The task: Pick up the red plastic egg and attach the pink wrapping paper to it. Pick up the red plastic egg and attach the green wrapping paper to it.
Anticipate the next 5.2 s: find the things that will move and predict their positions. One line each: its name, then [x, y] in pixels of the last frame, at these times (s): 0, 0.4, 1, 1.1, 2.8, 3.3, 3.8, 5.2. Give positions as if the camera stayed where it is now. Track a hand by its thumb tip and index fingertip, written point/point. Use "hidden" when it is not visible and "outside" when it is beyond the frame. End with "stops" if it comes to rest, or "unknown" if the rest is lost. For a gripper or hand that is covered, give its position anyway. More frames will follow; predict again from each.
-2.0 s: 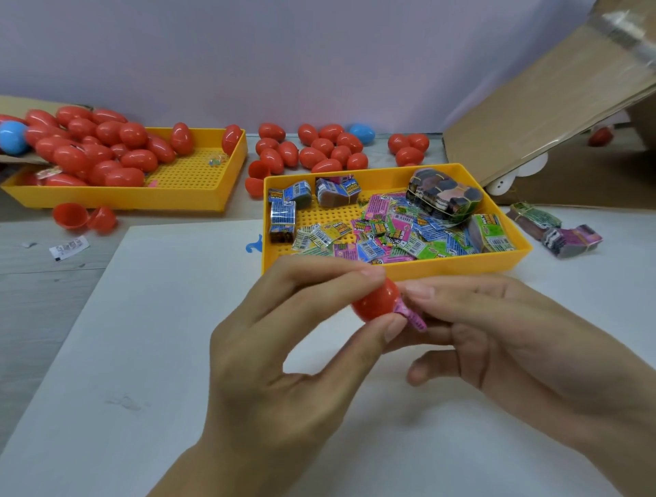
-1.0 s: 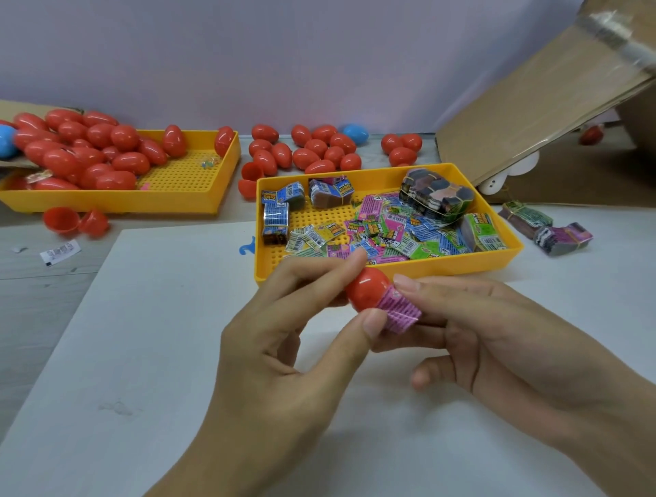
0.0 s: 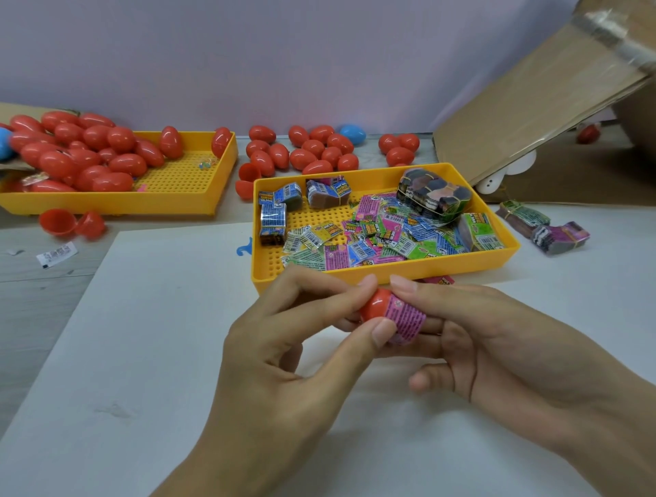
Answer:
red plastic egg: [385, 310] [383, 310] [373, 299] [372, 293] [379, 294] [582, 222] outside outside
pink printed wrapper sleeve: [405, 319] [398, 318] [387, 305] [384, 300] [394, 291] hidden hidden outside
right hand: [395, 286]/[348, 294] [393, 309]/[376, 306] [372, 279]/[364, 320] [384, 293]/[375, 296] [404, 281]/[368, 296] unknown

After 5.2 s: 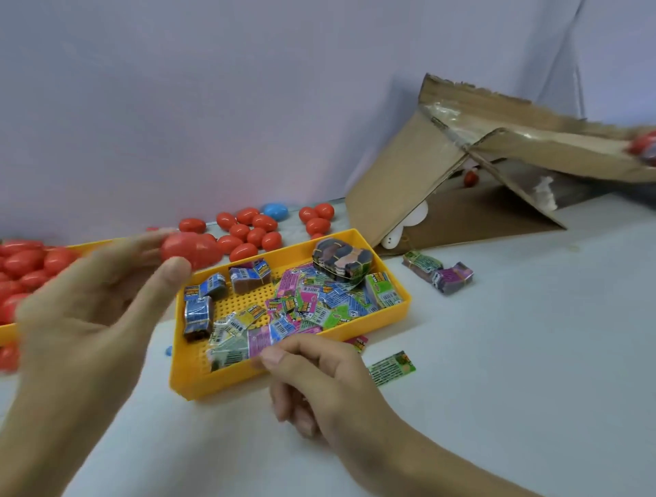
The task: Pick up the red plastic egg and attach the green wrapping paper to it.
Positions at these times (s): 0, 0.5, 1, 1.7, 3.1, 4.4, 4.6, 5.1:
red plastic egg: hidden [265, 365] [252, 388] [262, 370] [250, 386] [218, 379] [224, 383] [223, 412]
right hand: [262, 352]/[252, 376] [278, 342]/[279, 382] [257, 383]/[261, 386] [291, 352]/[274, 345] [264, 409]/[256, 376] [310, 354]/[306, 310] [326, 337]/[308, 313] [280, 414]/[288, 334]

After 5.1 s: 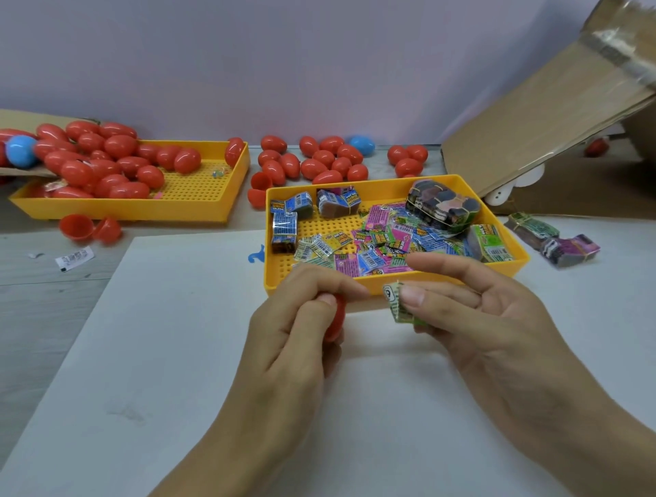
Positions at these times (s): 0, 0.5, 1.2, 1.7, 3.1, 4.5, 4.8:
red plastic egg: [334, 318] [332, 318] [326, 314] [335, 321] [330, 328] [370, 309] [368, 307]
green printed wrapper sleeve: [404, 304] [394, 316] [377, 308] [399, 290] [393, 328] [407, 324] [409, 325]
left hand: [332, 299]/[371, 305] [389, 325]/[391, 296] [367, 297]/[377, 302] [388, 321]/[383, 319] [363, 321]/[371, 319] [378, 328]/[393, 264] [387, 329]/[392, 265]
right hand: [400, 334]/[403, 259] [401, 307]/[390, 266] [370, 346]/[375, 285] [416, 333]/[410, 296] [405, 333]/[394, 323] [402, 316]/[405, 315] [406, 316]/[405, 317]

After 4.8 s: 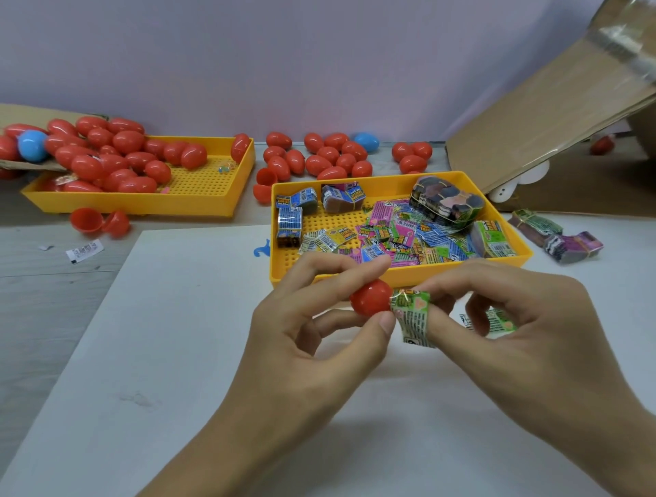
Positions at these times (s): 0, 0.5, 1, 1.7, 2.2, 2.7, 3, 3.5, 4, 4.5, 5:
red plastic egg: [372, 298] [370, 304] [372, 299] hidden hidden hidden [385, 308] [387, 293] [404, 296] [409, 300] [415, 290]
green printed wrapper sleeve: [412, 316] [410, 317] [408, 313] hidden hidden hidden [421, 312] [419, 304] [428, 306] [426, 311] [423, 290]

